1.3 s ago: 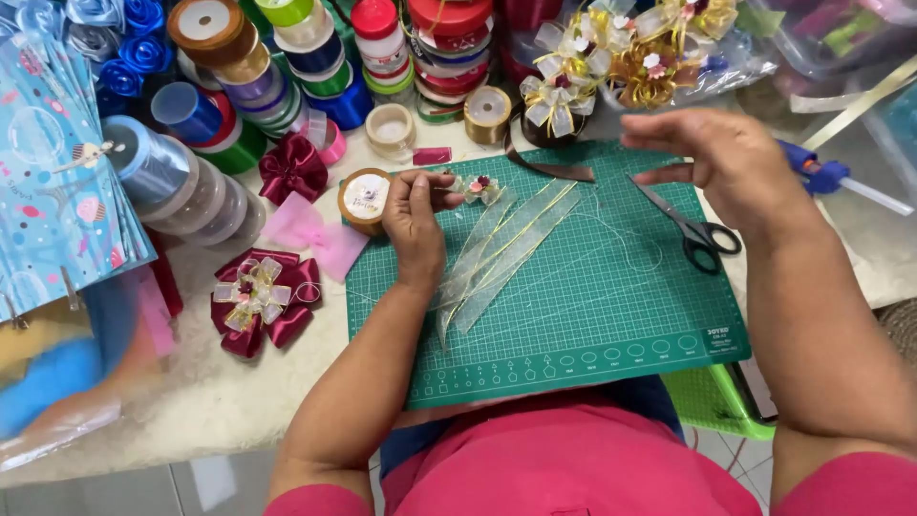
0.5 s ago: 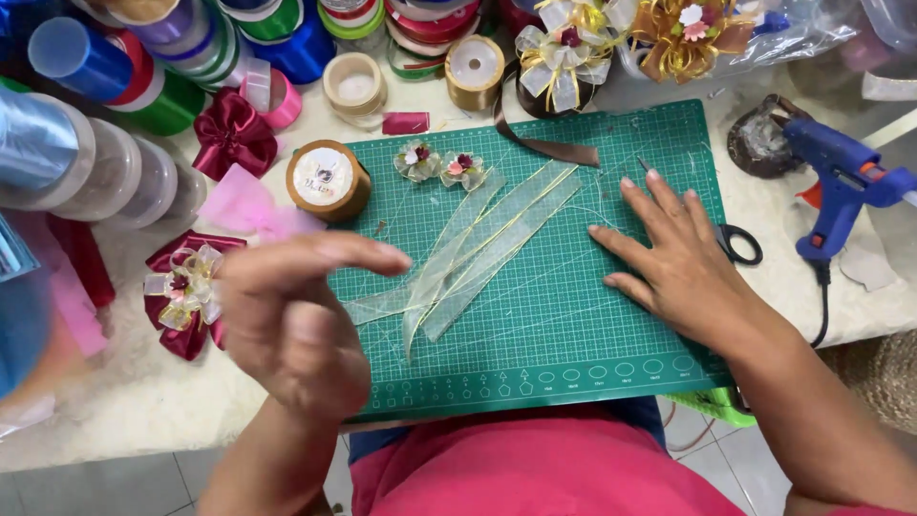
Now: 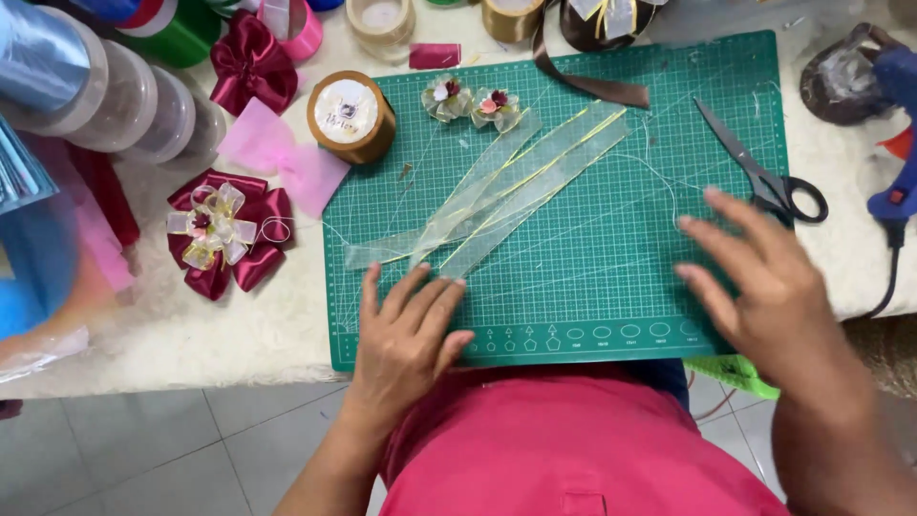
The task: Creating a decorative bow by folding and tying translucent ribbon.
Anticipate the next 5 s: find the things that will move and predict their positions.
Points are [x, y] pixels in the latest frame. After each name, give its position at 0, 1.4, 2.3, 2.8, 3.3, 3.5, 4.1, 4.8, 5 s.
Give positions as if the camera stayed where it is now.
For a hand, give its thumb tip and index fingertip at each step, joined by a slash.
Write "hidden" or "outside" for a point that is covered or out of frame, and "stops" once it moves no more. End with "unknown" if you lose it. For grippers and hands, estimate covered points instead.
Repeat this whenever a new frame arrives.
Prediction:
sheer gold-edged ribbon strip: [447, 232] [437, 224] [432, 238] [430, 244] [447, 234] [453, 233] [417, 229] stops
sheer gold-edged ribbon strip: [533, 163] [526, 160] [517, 162] [522, 168] [528, 160] [530, 157] [514, 160] stops
sheer gold-edged ribbon strip: [530, 198] [527, 193] [532, 208] [553, 199] [561, 200] [564, 200] [476, 210] stops
sheer gold-edged ribbon strip: [464, 191] [453, 183] [439, 189] [437, 193] [424, 162] [413, 146] stops
left hand: [475, 332]/[460, 286] [496, 291]/[471, 233] [498, 289]/[471, 236] [519, 300]/[494, 238] [484, 245]/[447, 177] [469, 224]/[430, 165] [533, 334]/[527, 284] [481, 304]/[466, 270] [476, 305]/[460, 266]
right hand: [683, 269]/[687, 220] [603, 288]/[597, 219] [532, 284]/[526, 220] [517, 264]/[524, 206] [500, 280]/[499, 218] [500, 280]/[499, 217] [576, 286]/[578, 230] [567, 285]/[572, 226] [515, 314]/[499, 252]

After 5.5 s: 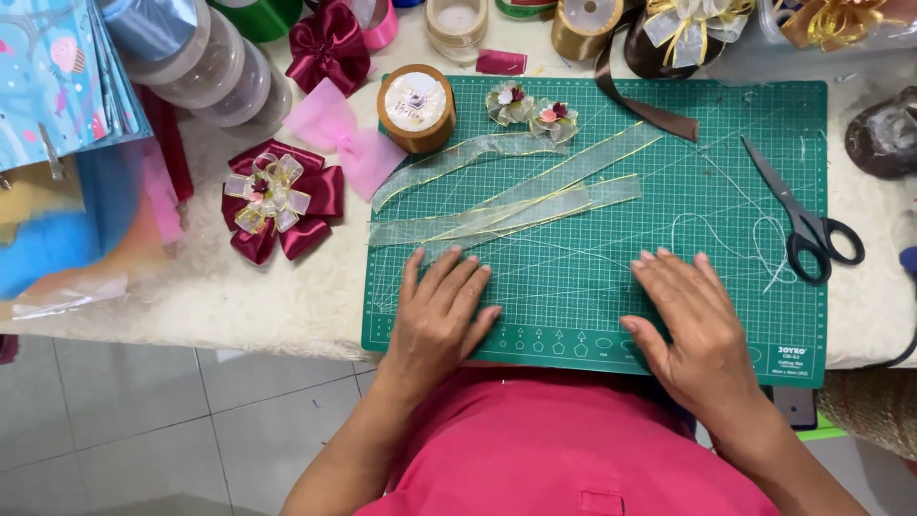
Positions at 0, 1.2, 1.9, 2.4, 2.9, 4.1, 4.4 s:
thin white thread: [728, 244] [728, 244] [728, 244] [728, 244] [728, 244] [754, 226] [758, 226]
left hand: [502, 303]/[487, 272] [575, 363]/[584, 308] [562, 344]/[559, 331] [554, 336]/[552, 326] [566, 296]/[602, 292] [597, 272]/[603, 283] [602, 278]/[604, 285]
right hand: [622, 321]/[636, 268] [565, 330]/[563, 278] [574, 275]/[574, 253] [539, 237]/[543, 237] [588, 220]/[585, 235] [604, 280]/[614, 275] [618, 283]/[615, 281]

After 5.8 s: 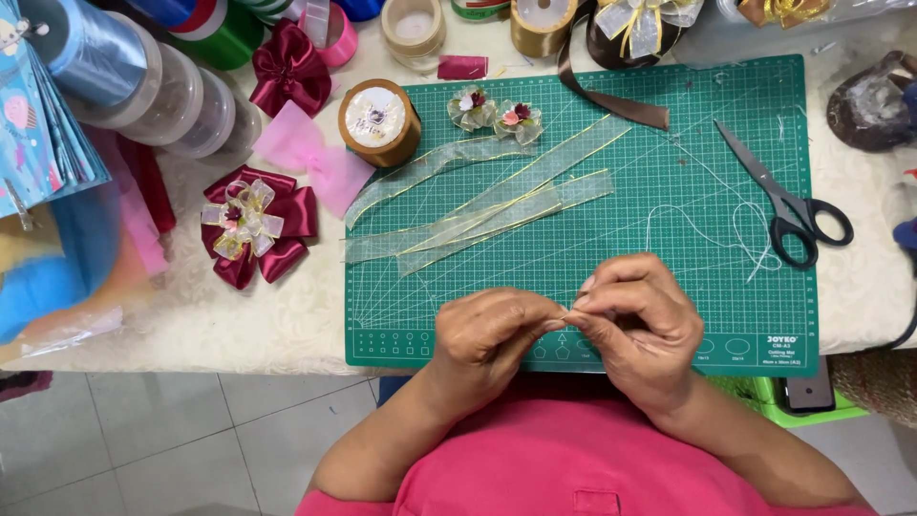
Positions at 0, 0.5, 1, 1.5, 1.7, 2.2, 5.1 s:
left hand: [562, 313]/[569, 317] [560, 305]/[559, 316] [572, 321]/[570, 290] [559, 311]/[557, 289] [557, 307]/[555, 285] [536, 301]/[543, 304] unknown
right hand: [571, 311]/[580, 304] [571, 301]/[570, 297] [564, 287]/[557, 298] [550, 288]/[544, 303] [554, 287]/[538, 297] [546, 312]/[535, 302] unknown

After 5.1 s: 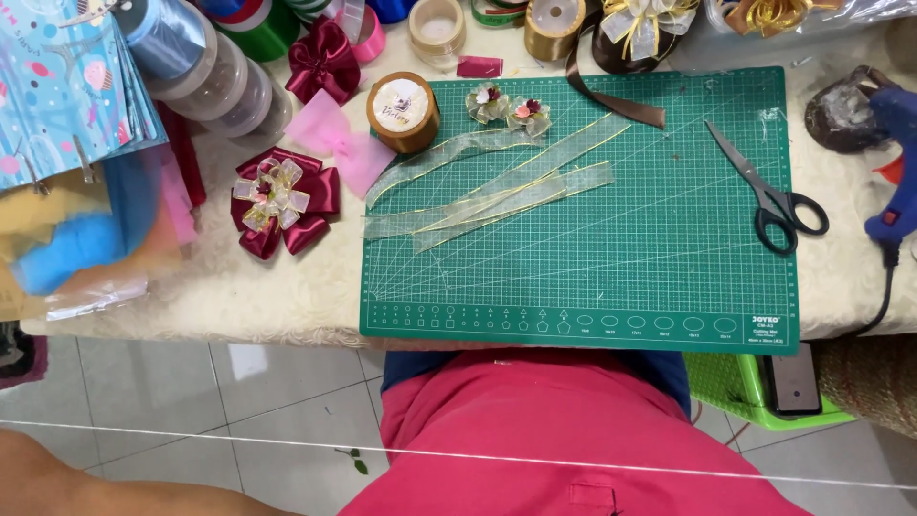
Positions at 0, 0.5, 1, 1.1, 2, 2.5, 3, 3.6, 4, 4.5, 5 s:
sheer gold-edged ribbon strip: [464, 212] [464, 212] [464, 212] [464, 212] [469, 216] [505, 164] [546, 66] [512, 131] [528, 107] [571, 83] [570, 79]
thin white thread: hidden [473, 331] [482, 285] [482, 285] [553, 286] stops

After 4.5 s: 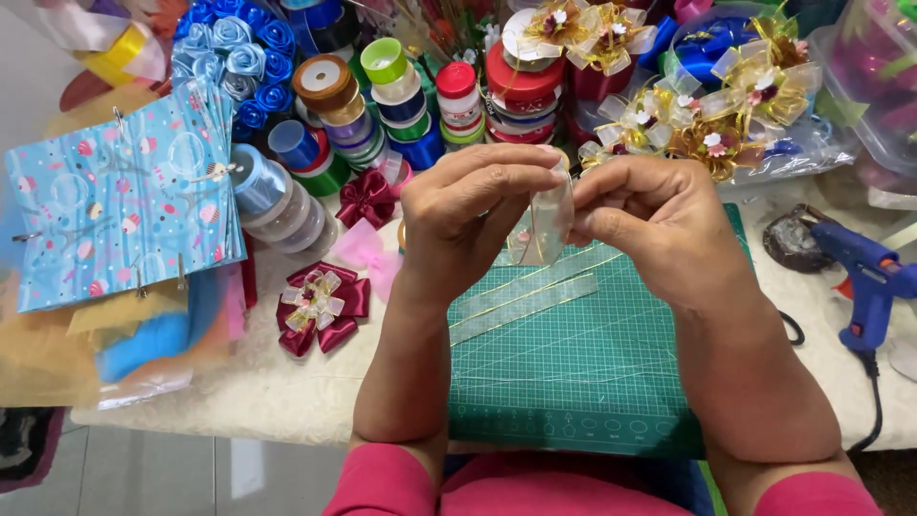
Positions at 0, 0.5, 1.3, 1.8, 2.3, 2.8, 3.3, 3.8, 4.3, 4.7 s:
sheer gold-edged ribbon strip: [549, 222] [548, 220] [573, 214] [572, 186] [572, 193] [584, 194] [587, 190] [585, 191] [580, 188] [578, 186]
left hand: [537, 182]/[555, 181] [539, 182]/[558, 188] [567, 209]/[547, 117] [569, 202]/[535, 103] [573, 199]/[532, 97] [559, 186]/[532, 104] [573, 189]/[556, 102] [569, 193]/[552, 99] [564, 186]/[549, 96] [576, 194]/[546, 95]
right hand: [574, 216]/[572, 204] [583, 217]/[576, 218] [580, 207]/[613, 186] [596, 191]/[622, 170] [585, 194]/[616, 172] [599, 185]/[634, 160] [597, 187]/[630, 162] [589, 180]/[626, 163] stops

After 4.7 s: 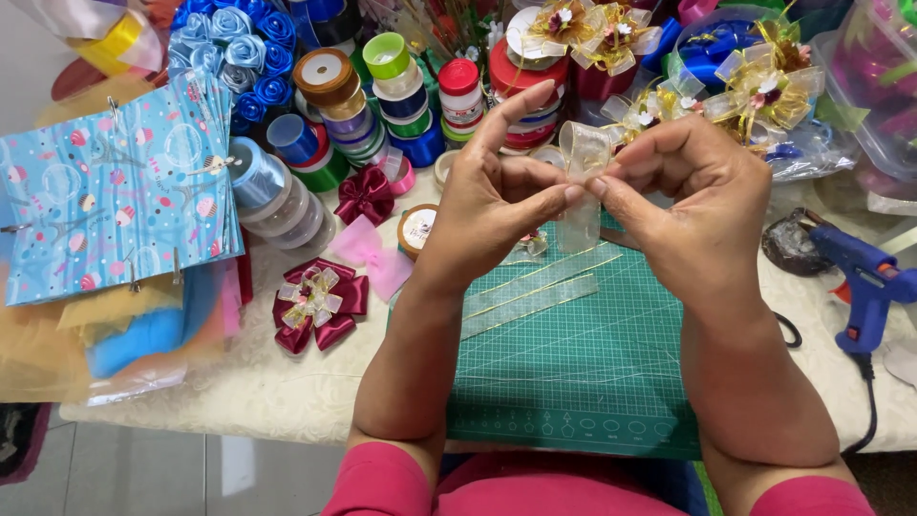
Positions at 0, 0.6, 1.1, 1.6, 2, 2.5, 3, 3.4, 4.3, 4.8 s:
sheer gold-edged ribbon strip: [583, 183] [573, 176] [575, 174] [576, 172] [578, 176] [585, 176] [553, 169] [415, 192] [552, 125] [491, 104]
sheer gold-edged ribbon strip: [536, 280] [536, 280] [536, 280] [536, 280] [536, 280] [536, 280] [536, 280] [556, 270] [593, 162] [547, 196]
left hand: [581, 192]/[552, 91] [568, 179]/[528, 76] [572, 175]/[530, 73] [573, 177]/[529, 72] [573, 179]/[531, 74] [578, 181]/[542, 78] [543, 171]/[489, 97] [370, 165]/[256, 119] [537, 132]/[544, 84] [471, 107]/[484, 67]
right hand: [590, 172]/[625, 163] [591, 179]/[596, 169] [589, 176]/[595, 172] [590, 174]/[595, 173] [588, 179]/[597, 176] [592, 174]/[599, 176] [565, 191]/[575, 185] [486, 300]/[483, 282] [591, 119]/[611, 115] [574, 215]/[574, 201]

